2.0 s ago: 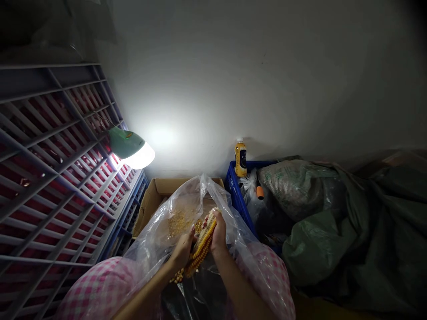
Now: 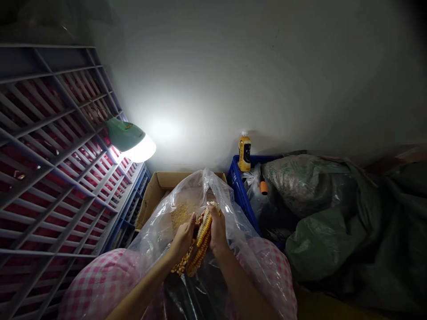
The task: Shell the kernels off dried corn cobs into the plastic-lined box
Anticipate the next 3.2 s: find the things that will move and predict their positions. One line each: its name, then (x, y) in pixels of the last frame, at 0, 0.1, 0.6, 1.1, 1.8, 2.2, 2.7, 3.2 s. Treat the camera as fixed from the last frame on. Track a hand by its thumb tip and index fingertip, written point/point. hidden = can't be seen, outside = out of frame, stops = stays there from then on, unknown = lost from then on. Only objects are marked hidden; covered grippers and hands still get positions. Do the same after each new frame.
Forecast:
dried yellow corn cob: (201, 240) (202, 237) (194, 220) (216, 222) (199, 222) (201, 222) (203, 225) (204, 224)
left hand: (196, 214)/(202, 237) (200, 215)/(207, 234) (193, 216)/(199, 221) unknown
right hand: (208, 203)/(208, 212) (210, 200)/(208, 208) (196, 216)/(188, 217) (221, 200)/(205, 215) (195, 231)/(195, 216) (199, 233)/(198, 220) (201, 238)/(200, 223) (204, 239)/(203, 224)

